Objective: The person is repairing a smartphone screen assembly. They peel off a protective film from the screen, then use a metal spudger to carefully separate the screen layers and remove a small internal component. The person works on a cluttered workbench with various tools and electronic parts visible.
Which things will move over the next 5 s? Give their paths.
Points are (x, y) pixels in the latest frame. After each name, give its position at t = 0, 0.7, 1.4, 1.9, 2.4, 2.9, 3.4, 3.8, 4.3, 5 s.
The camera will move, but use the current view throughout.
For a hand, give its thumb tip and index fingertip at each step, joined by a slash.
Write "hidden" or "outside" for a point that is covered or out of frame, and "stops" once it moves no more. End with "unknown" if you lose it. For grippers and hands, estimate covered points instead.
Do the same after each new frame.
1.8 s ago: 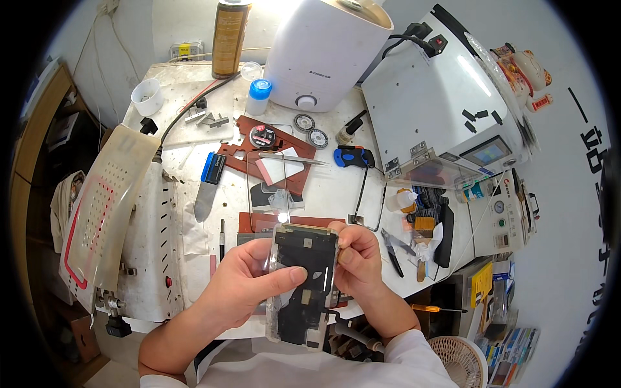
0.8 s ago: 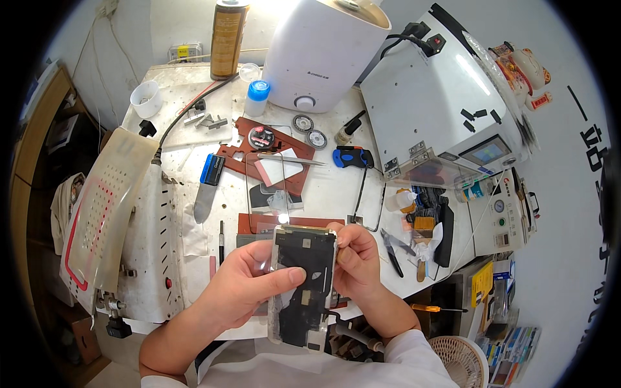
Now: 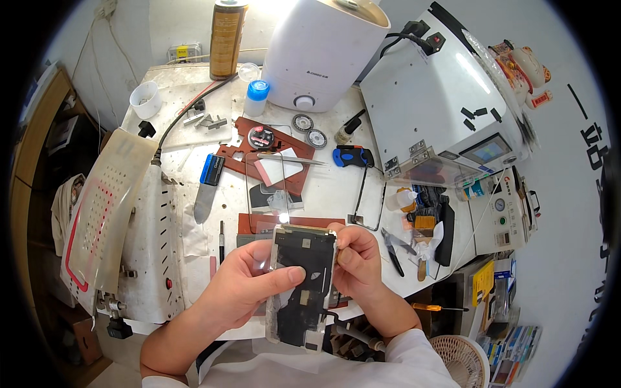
black phone screen assembly with clear film: (301, 285) (301, 284) (300, 284) (300, 284) (296, 282) (288, 271) (281, 260) (279, 262) (273, 250) (279, 282)
small thin metal blade (spudger): hidden hidden hidden hidden (333, 234) (320, 242) (328, 222) (333, 210) (355, 209) (365, 247)
left hand: (298, 273)/(305, 250) (298, 271)/(305, 251) (297, 272)/(305, 249) (296, 271)/(305, 248) (293, 270)/(296, 245) (292, 262)/(293, 241) (282, 251)/(283, 235) (281, 250)/(282, 231) (258, 237)/(266, 219) (266, 298)/(266, 280)
right hand: (343, 253)/(334, 246) (341, 253)/(334, 246) (342, 250)/(334, 243) (341, 251)/(333, 244) (348, 238)/(340, 233) (320, 245)/(323, 244) (318, 234)/(320, 232) (338, 206)/(339, 209) (363, 214)/(357, 213) (365, 256)/(372, 235)

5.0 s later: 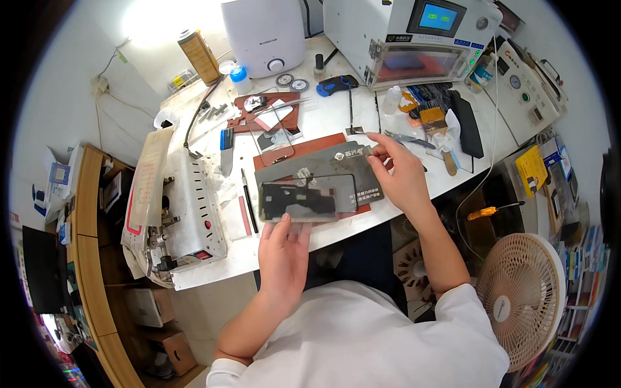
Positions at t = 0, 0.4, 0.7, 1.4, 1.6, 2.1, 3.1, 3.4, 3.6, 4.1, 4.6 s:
black phone screen assembly with clear film: (299, 203) (307, 205) (307, 205) (307, 208) (309, 209) (306, 212) (325, 228) (327, 230) (328, 235) (323, 231) (323, 228)
small thin metal blade (spudger): (369, 150) (364, 159) (372, 165) (326, 167) (328, 171) (322, 175) (310, 183) (307, 194) stops
left hand: (285, 217)/(286, 204) (300, 271)/(305, 258) (308, 278)/(315, 274) (298, 219)/(297, 200) (307, 213)/(299, 177) (328, 230)/(314, 190) (358, 252)/(338, 220) (358, 255)/(337, 226) (360, 259)/(338, 229) (356, 250)/(337, 222) (359, 251)/(336, 224)
right hand: (373, 159)/(370, 137) (370, 167)/(367, 158) (377, 172)/(376, 163) (333, 171)/(329, 170) (329, 178)/(330, 174) (330, 204)/(327, 196) (336, 189)/(321, 176) (330, 202)/(315, 187) (332, 202)/(315, 186) (330, 206)/(314, 186) (335, 207)/(316, 186)

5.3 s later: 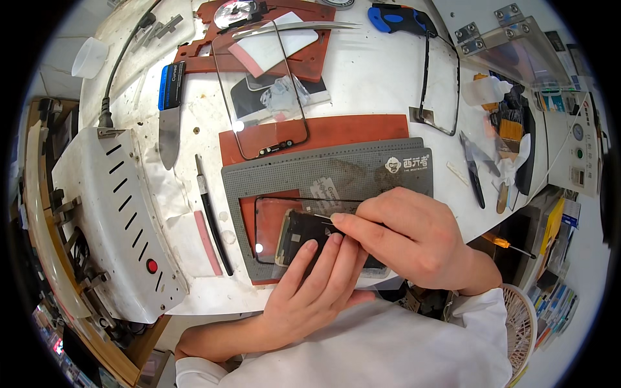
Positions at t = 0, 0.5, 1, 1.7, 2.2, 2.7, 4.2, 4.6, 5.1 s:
small thin metal blade (spudger): (324, 216) (327, 216) (330, 216) (336, 217) (343, 219) (350, 221) (357, 222) (359, 223) (354, 220)

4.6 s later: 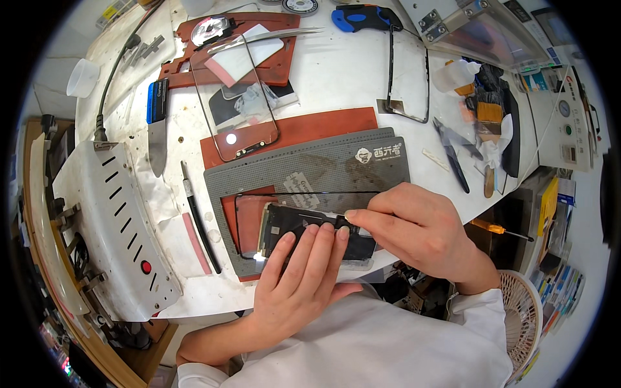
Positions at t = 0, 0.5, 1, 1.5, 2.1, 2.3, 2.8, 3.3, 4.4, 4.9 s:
black phone screen assembly with clear film: (316, 234) (310, 233) (309, 232) (309, 231) (310, 232) (310, 232) (308, 232) (302, 230) (300, 231) (288, 236)
small thin metal blade (spudger): (337, 215) (331, 212) (338, 213) (344, 212) (350, 213) (352, 213) (360, 214) (356, 212) (368, 213) (351, 212)
right hand: (375, 230)/(358, 213) (370, 232)/(354, 209) (374, 230)/(359, 211) (381, 232)/(365, 212) (382, 227)/(367, 214) (385, 227)/(370, 214) (395, 231)/(381, 215) (388, 224)/(375, 212) (397, 226)/(388, 215) (385, 226)/(374, 213)

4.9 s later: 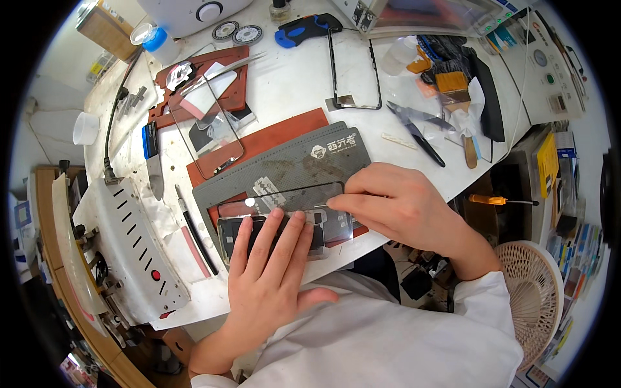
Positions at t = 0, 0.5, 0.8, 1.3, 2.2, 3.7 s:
small thin metal blade (spudger): (321, 206) (322, 205) (323, 205) (324, 202) (310, 197) hidden
right hand: (359, 214)/(341, 202) (359, 214)/(343, 202) (359, 215)/(344, 202) (358, 211)/(344, 200) (342, 202)/(332, 194) unknown

